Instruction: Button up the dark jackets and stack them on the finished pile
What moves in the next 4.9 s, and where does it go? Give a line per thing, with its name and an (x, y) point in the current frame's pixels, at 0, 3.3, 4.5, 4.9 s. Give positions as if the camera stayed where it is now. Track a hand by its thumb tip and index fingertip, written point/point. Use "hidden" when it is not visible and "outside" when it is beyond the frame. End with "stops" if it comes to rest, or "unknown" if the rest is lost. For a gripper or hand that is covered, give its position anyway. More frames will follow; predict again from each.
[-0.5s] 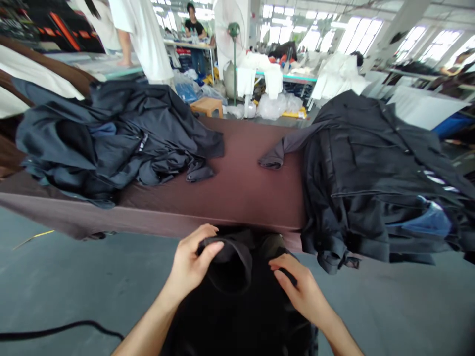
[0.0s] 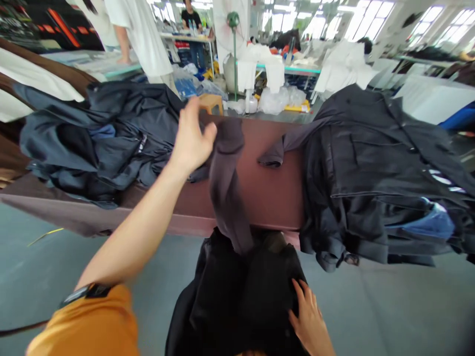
dark snap-button jacket: (239, 282) (229, 202) (235, 206) (241, 205)
left hand: (210, 127)/(200, 114) (153, 164)/(147, 163) (251, 187)/(258, 180) (259, 177)/(259, 177)
right hand: (293, 307)/(293, 283) (297, 161)/(301, 161) (269, 194)/(262, 192) (262, 198)/(259, 188)

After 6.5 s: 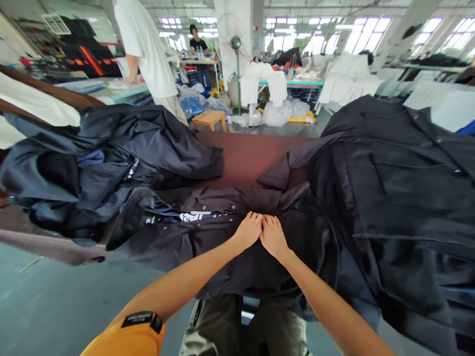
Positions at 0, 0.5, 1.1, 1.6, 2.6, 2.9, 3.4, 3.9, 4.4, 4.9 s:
dark snap-button jacket: (237, 242) (238, 247) (240, 245) (243, 244) (238, 248) (239, 248) (242, 249) (243, 251) stops
left hand: (260, 227)/(263, 220) (259, 226)/(261, 220) (262, 227)/(263, 226) (242, 222)/(249, 213) (240, 223)/(242, 223) (240, 233)/(244, 228) (245, 239)/(250, 232) (238, 235)/(244, 225) (242, 219)/(242, 220) (212, 233)/(217, 228)
right hand: (262, 228)/(259, 217) (260, 228)/(257, 217) (260, 228)/(260, 219) (274, 228)/(271, 217) (251, 240)/(243, 231) (248, 238)/(244, 222) (246, 243)/(241, 227) (248, 241)/(243, 224) (256, 238)/(248, 229) (265, 241)/(257, 234)

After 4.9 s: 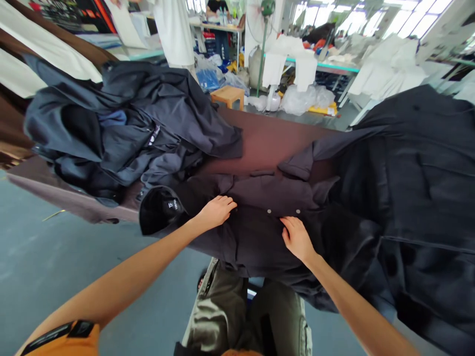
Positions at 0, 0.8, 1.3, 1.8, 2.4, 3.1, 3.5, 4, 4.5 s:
left hand: (230, 212)/(236, 208) (235, 217)/(234, 218) (231, 220)/(232, 219) (229, 225)/(235, 218) (231, 229)/(236, 220) (235, 227)/(236, 222) (226, 226)/(233, 218) (206, 216)/(214, 207) (203, 212)/(206, 209)
right hand: (284, 228)/(276, 220) (244, 230)/(236, 223) (243, 230)/(234, 223) (240, 232)/(235, 214) (238, 231)/(234, 215) (233, 231)/(231, 216) (240, 228)/(237, 214) (236, 230)/(226, 225) (213, 243)/(203, 231)

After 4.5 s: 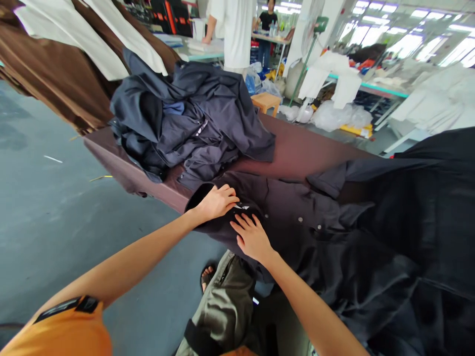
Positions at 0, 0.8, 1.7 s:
left hand: (235, 204)/(238, 202) (231, 215)/(234, 213) (229, 226)/(235, 219)

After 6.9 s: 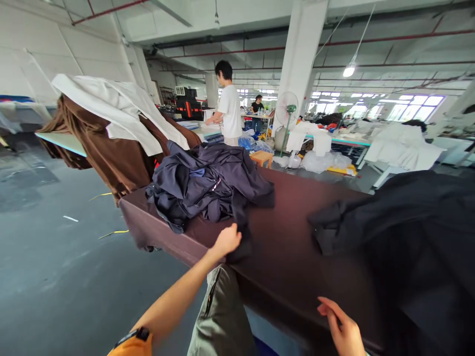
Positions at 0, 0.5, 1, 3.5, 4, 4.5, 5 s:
dark snap-button jacket: (224, 188) (236, 212) (251, 217) (296, 256) (302, 193) (304, 214) (310, 218)
left hand: (241, 236)/(240, 234) (322, 313)/(320, 303) outside/(321, 351) (221, 198)/(218, 197) (214, 191)/(215, 190) (291, 297)/(294, 289) (274, 283)/(271, 281)
right hand: (325, 308)/(317, 299) outside outside unknown

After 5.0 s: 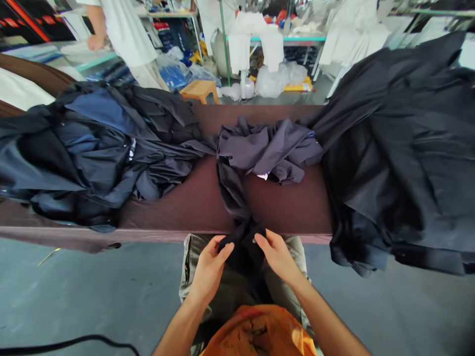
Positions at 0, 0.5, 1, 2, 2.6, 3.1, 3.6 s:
dark snap-button jacket: (263, 153) (260, 156) (257, 159) (252, 157) (252, 156) (253, 158) (255, 159)
left hand: (232, 243)/(231, 239) (233, 251)/(242, 240) (236, 261)/(240, 245) (228, 258)/(228, 258) (226, 251)/(231, 250) (238, 247)/(234, 255) (238, 252)/(238, 256)
right hand: (256, 234)/(256, 243) (243, 246)/(241, 255) (239, 251)/(234, 257) (245, 242)/(234, 244) (220, 252)/(224, 249) (231, 256)/(242, 250) (239, 258)/(241, 254)

